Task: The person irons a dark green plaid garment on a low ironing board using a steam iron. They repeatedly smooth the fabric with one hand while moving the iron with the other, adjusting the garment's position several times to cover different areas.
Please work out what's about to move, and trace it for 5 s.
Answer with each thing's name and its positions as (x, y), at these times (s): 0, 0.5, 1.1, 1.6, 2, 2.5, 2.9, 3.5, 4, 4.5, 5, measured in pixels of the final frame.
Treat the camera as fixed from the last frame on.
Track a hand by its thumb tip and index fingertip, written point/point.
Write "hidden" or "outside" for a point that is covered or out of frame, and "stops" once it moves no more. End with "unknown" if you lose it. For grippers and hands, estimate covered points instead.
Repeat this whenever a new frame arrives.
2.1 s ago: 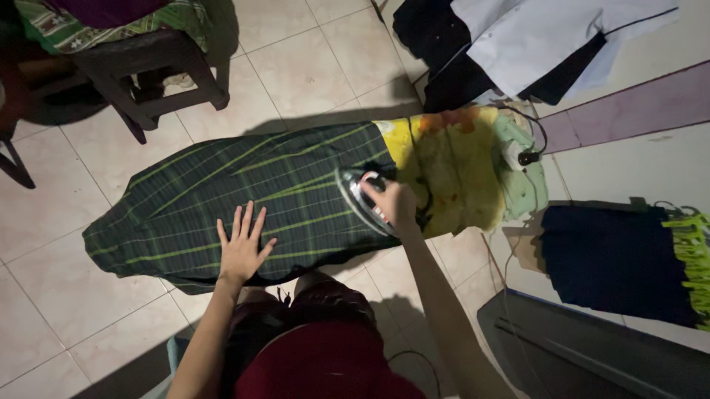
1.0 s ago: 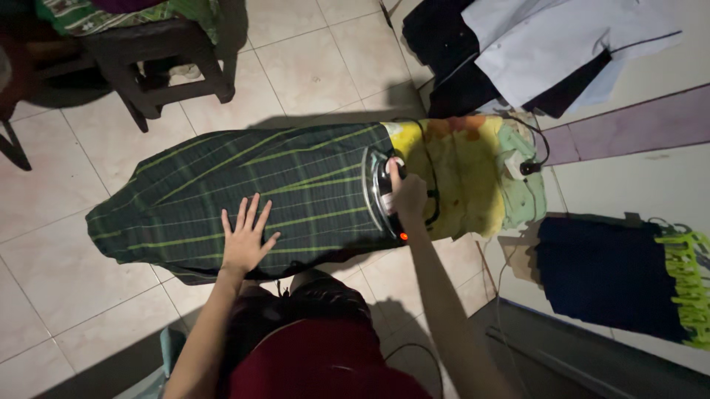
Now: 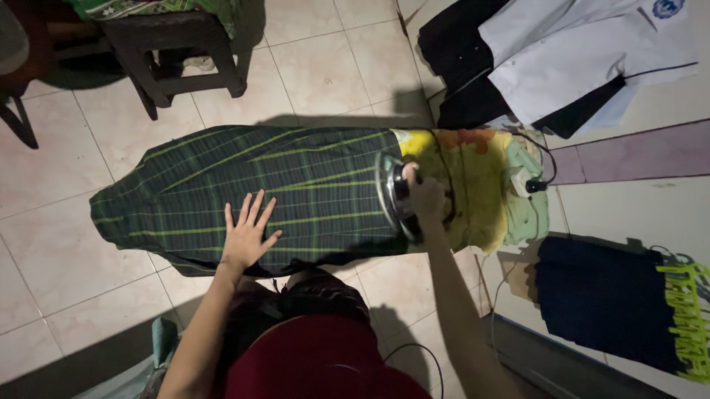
black and silver steam iron: (399, 197) (377, 205) (331, 214) (287, 226) (201, 237) (274, 209) (369, 200) (229, 220) (194, 221) (200, 219) (277, 227)
dark green plaid garment: (251, 198) (251, 198) (251, 198) (262, 203) (273, 202) (273, 203) (268, 203) (276, 197) (280, 201) (280, 199) (274, 197)
left hand: (280, 232)/(273, 199) (279, 235)/(269, 199) (224, 226)/(205, 198) (116, 225)/(117, 229) (124, 227)/(125, 231) (124, 230)/(125, 234) (119, 229)/(122, 233) (122, 228)/(128, 232) (126, 226)/(129, 229) (129, 222)/(129, 226) (130, 214)/(128, 219)
right hand: (409, 167)/(420, 186) (377, 207)/(372, 195) (314, 222)/(338, 210) (263, 238)/(295, 225) (161, 253)/(195, 238) (255, 201)/(290, 212) (363, 186)/(373, 190) (201, 239)/(222, 228) (153, 221)/(199, 219) (162, 222)/(209, 223) (252, 235)/(278, 228)

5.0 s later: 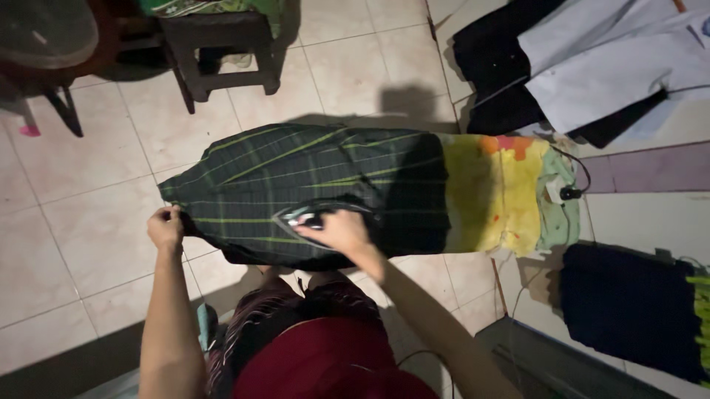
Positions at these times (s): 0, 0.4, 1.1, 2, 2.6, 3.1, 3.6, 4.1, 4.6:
black and silver steam iron: (319, 225) (436, 219) (341, 203) (507, 183) (543, 185) stops
dark green plaid garment: (311, 194) (308, 196) (310, 188) (314, 190) (318, 192) (324, 205) (319, 202) (310, 189) (328, 183)
left hand: (178, 202)/(175, 207) (178, 200)/(177, 205) (200, 200)/(178, 205) (201, 200)/(172, 207) (208, 215)/(209, 212) (214, 254)/(211, 249) (206, 248)/(209, 242) (184, 181)/(189, 185) (182, 153)/(190, 156)
right hand: (298, 231)/(321, 225) (418, 218)/(428, 212) (291, 211)/(319, 212) (466, 180)/(481, 165) (435, 184)/(448, 182) (480, 218)/(473, 215) (448, 249)/(452, 241) (410, 150)/(416, 153) (502, 138)/(501, 140)

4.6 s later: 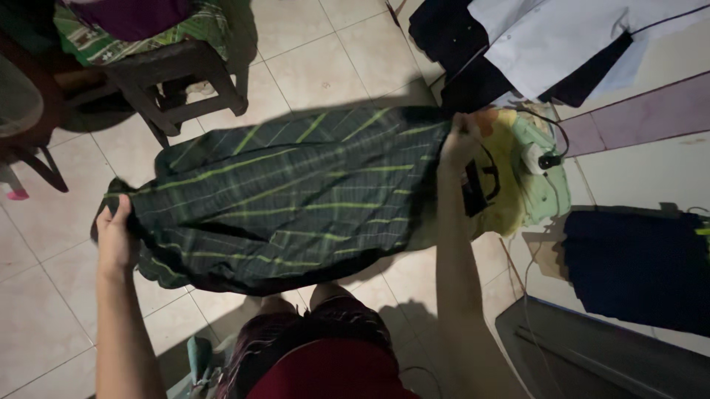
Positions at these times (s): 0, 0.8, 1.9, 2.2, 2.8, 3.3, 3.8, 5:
black and silver steam iron: (473, 186) (473, 186) (473, 186) (454, 167) (383, 196) (287, 220) (203, 249) (342, 208)
dark green plaid garment: (283, 199) (275, 207) (280, 210) (277, 207) (268, 209) stops
left hand: (122, 199)/(133, 200) (143, 233)/(158, 240) (144, 249)/(153, 243) (144, 248)/(151, 240) (134, 245)/(146, 245) (130, 249)/(138, 247) (137, 247)/(143, 243) (139, 246)/(140, 238)
right hand: (459, 115)/(460, 117) (411, 227)/(419, 219) (464, 156)/(482, 152) (459, 127)/(458, 132) (394, 194)/(406, 190) (296, 222)/(323, 212) (207, 251)/(249, 242) (373, 194)/(389, 190)

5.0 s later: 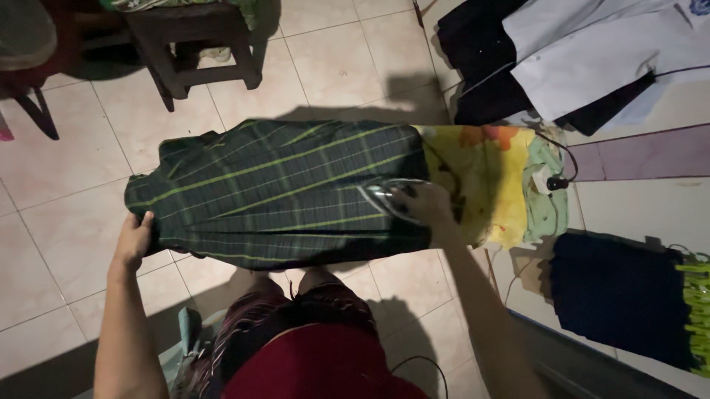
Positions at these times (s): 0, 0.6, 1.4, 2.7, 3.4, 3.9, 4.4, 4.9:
black and silver steam iron: (397, 201) (353, 221) (253, 227) (268, 217) (253, 222) (383, 209) (460, 202) (469, 186)
dark green plaid garment: (282, 194) (281, 196) (284, 192) (286, 192) (289, 191) (284, 196) (278, 193) (301, 190)
left hand: (152, 210)/(152, 202) (167, 236)/(168, 246) (169, 234)/(168, 243) (153, 231)/(157, 236) (157, 229)/(163, 235) (157, 229)/(162, 236) (136, 212)/(144, 214) (261, 150)/(259, 150)
right hand: (393, 193)/(407, 192) (339, 233)/(361, 223) (219, 231)/(255, 238) (241, 212)/(275, 222) (225, 231)/(263, 233) (387, 195)/(388, 197) (473, 174)/(479, 188) (466, 149)/(474, 146)

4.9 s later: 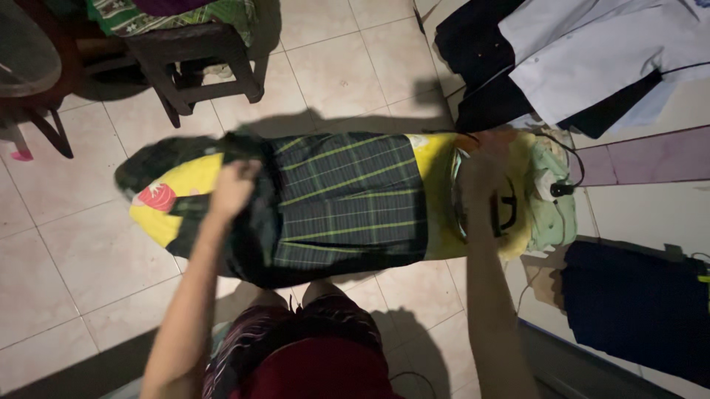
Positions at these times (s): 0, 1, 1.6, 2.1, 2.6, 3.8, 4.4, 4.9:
dark green plaid garment: (297, 205) (300, 206) (287, 206) (281, 206) (278, 205) stops
left hand: (255, 167)/(254, 166) (186, 268)/(196, 272) (140, 228)/(145, 232) (137, 228)/(144, 226) (131, 213)/(132, 218) (126, 210)/(123, 209) (128, 209)/(125, 208) (238, 230)/(233, 203)
right hand: (466, 155)/(475, 152) (471, 154)/(472, 159) (444, 182)/(448, 181) (431, 180)/(435, 175) (407, 148)/(416, 142) (401, 168)/(403, 158) (403, 168)/(414, 154) (383, 149)/(386, 140)

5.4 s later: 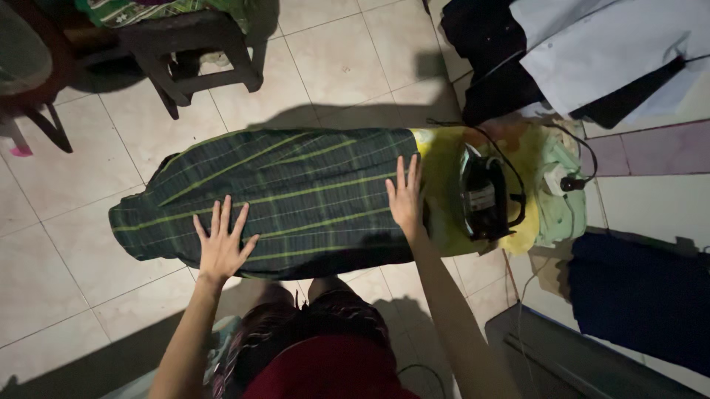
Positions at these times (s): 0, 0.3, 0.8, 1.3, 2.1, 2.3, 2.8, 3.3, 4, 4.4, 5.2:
black and silver steam iron: (485, 195) (485, 195) (476, 194) (374, 206) (208, 237) (206, 227) (252, 229) (301, 211) (336, 204) (346, 201) (385, 195)
dark green plaid garment: (273, 203) (273, 203) (273, 203) (273, 203) (284, 207) (285, 210) (270, 207) stops
left hand: (257, 237)/(245, 205) (267, 234)/(260, 203) (292, 228)/(288, 199) (135, 230)/(101, 235) (141, 238)/(144, 245) (143, 239)/(143, 243) (133, 240)/(114, 230) (230, 231)/(209, 207) (226, 229)/(207, 205) (225, 227)/(208, 204) (250, 222)/(232, 197)
right hand: (387, 181)/(400, 157) (411, 170)/(437, 146) (486, 166)/(487, 162) (374, 199)/(374, 199) (178, 260)/(213, 234) (172, 236)/(218, 226) (229, 236)/(265, 223) (284, 203)/(309, 209) (329, 186)/(351, 196) (344, 185)/(359, 191) (386, 189)/(393, 181)

